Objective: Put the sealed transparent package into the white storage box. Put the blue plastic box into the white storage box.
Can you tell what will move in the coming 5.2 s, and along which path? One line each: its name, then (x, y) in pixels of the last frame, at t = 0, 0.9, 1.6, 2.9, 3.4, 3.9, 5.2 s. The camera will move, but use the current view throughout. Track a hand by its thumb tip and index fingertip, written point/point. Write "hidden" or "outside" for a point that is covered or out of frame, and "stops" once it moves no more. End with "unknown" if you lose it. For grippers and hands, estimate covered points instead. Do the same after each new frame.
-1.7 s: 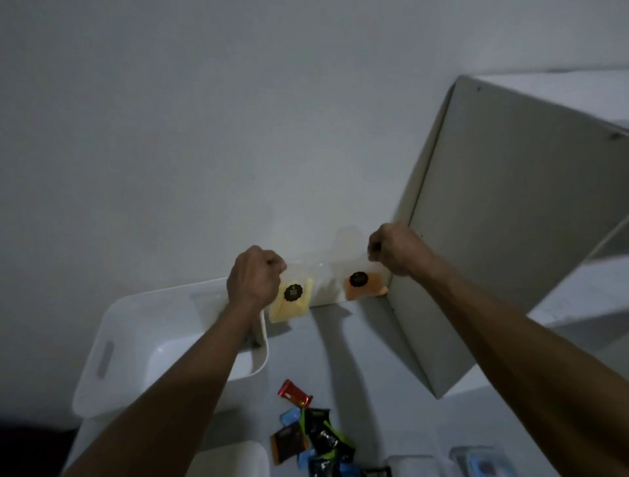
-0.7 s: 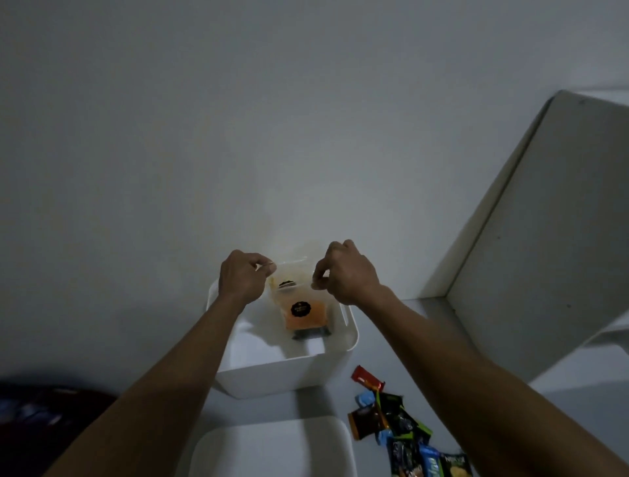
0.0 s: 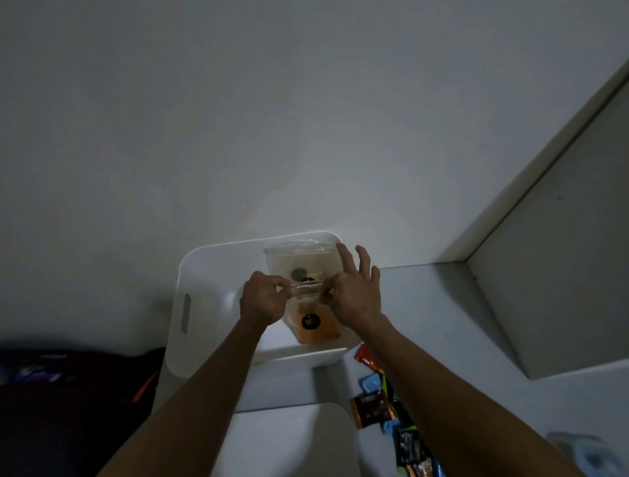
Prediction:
clear pouch of yellow snacks: (303, 292) (312, 301) stops
blue plastic box: (590, 456) (590, 456) (590, 456) outside outside outside (460, 428)
left hand: (296, 287)/(294, 286) (290, 278)/(278, 269) (480, 401)/(448, 369) outside outside outside outside
right hand: (318, 295)/(325, 298) (339, 296)/(341, 273) (610, 444)/(606, 402) outside outside outside outside/(580, 421)

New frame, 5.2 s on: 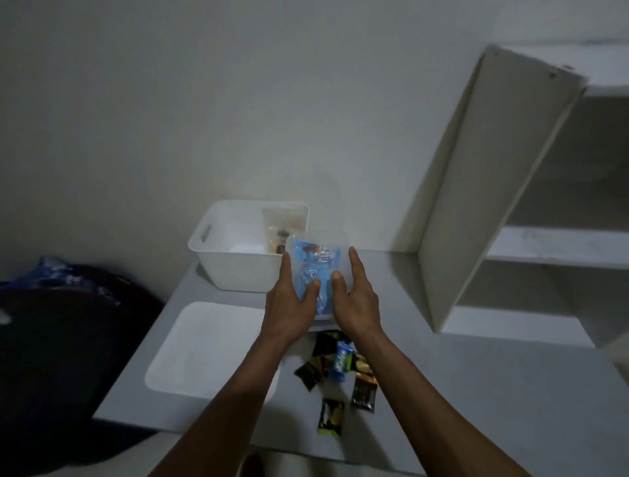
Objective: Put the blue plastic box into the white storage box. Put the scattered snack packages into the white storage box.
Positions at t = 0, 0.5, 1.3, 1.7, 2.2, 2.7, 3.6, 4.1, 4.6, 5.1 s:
blue plastic box: (317, 270) (230, 186) (240, 238) (242, 249) (240, 245) (243, 241) stops
clear plastic box of snacks: (322, 317) (229, 220) (232, 258) (232, 265) (229, 253) hidden hidden hidden hidden hidden
handful of black and brown snack packets: (314, 369) (314, 369) (314, 369) (314, 369) (314, 369) (314, 369) (311, 341) (314, 346) (317, 362) (317, 362)
handful of blue and black snack packets: (354, 372) (354, 372) (354, 372) (354, 372) (354, 372) (354, 372) (352, 357) (357, 350) (368, 357) (371, 356)
left hand: (316, 278)/(286, 248) (226, 186)/(207, 168) (236, 238)/(226, 225) (240, 243)/(235, 232) (235, 231)/(226, 221) (297, 269)/(288, 257) (336, 346)/(330, 327) (331, 347)/(322, 333) (334, 355)/(323, 357) (332, 350)/(323, 357)
right hand: (339, 269)/(355, 246) (241, 182)/(261, 167) (241, 230)/(254, 220) (241, 242)/(260, 228) (246, 230)/(262, 222) (349, 272)/(356, 267) (337, 370)/(352, 344) (339, 358)/(348, 340) (353, 355)/(363, 351) (353, 357)/(365, 346)

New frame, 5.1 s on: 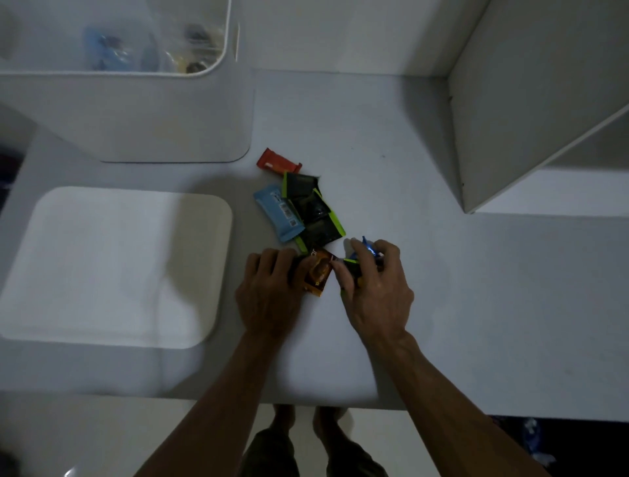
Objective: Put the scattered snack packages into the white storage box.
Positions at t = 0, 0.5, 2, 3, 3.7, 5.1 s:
handful of black and brown snack packets: (280, 270) (267, 259) (99, 21) hidden hidden hidden
handful of blue and black snack packets: (366, 259) (349, 256) hidden hidden hidden hidden
handful of red, blue and black snack packets: (286, 190) (286, 190) (286, 190) (290, 182) (279, 206) (282, 206)
handful of black and green snack packets: (318, 225) (318, 225) (318, 225) (329, 230) (346, 215) (350, 225)
left hand: (302, 255)/(288, 264) (286, 245)/(278, 239) outside (310, 193)/(319, 172) (296, 203)/(291, 192) (291, 195)/(278, 181)
right hand: (337, 263)/(356, 243) (336, 251)/(349, 231) outside (294, 240)/(321, 212) (324, 221)/(336, 196) (343, 231)/(360, 206)

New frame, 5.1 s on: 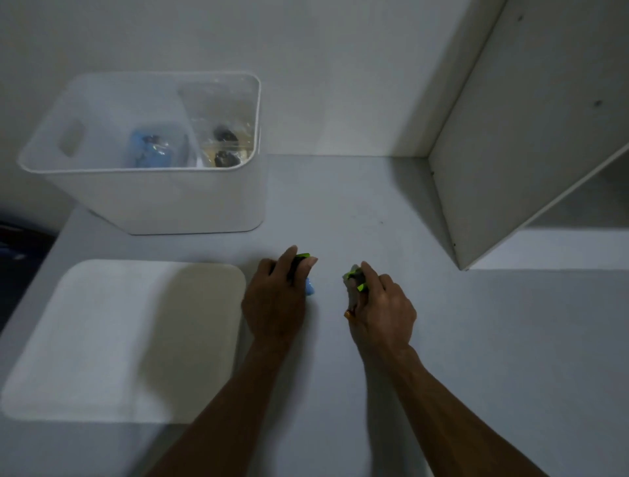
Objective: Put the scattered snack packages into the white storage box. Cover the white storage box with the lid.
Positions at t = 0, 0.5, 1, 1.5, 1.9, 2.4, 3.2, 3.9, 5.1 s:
handful of red, blue and black snack packets: (298, 270) (218, 129) (123, 64) (154, 146) hidden hidden hidden hidden hidden
handful of black and green snack packets: (358, 285) (316, 139) (172, 46) (188, 142) hidden hidden hidden hidden hidden
white storage box lid: (128, 339) (128, 339) (128, 339) (128, 339) (128, 339) (128, 339) (103, 352) (31, 172) (147, 115)
left hand: (308, 261)/(294, 249) (238, 114)/(226, 112) (120, 33)/(149, 71) (81, 18)/(144, 85) (11, 83)/(38, 88) (23, 339)/(12, 314) (40, 361)/(10, 323) outside (102, 121)/(60, 103)
right hand: (352, 291)/(366, 268) (320, 143)/(332, 110) (181, 49)/(198, 37) (188, 27)/(208, 54) (138, 62)/(196, 55) (170, 322)/(210, 292) (158, 363)/(214, 336) (99, 185)/(202, 140) (196, 109)/(255, 95)

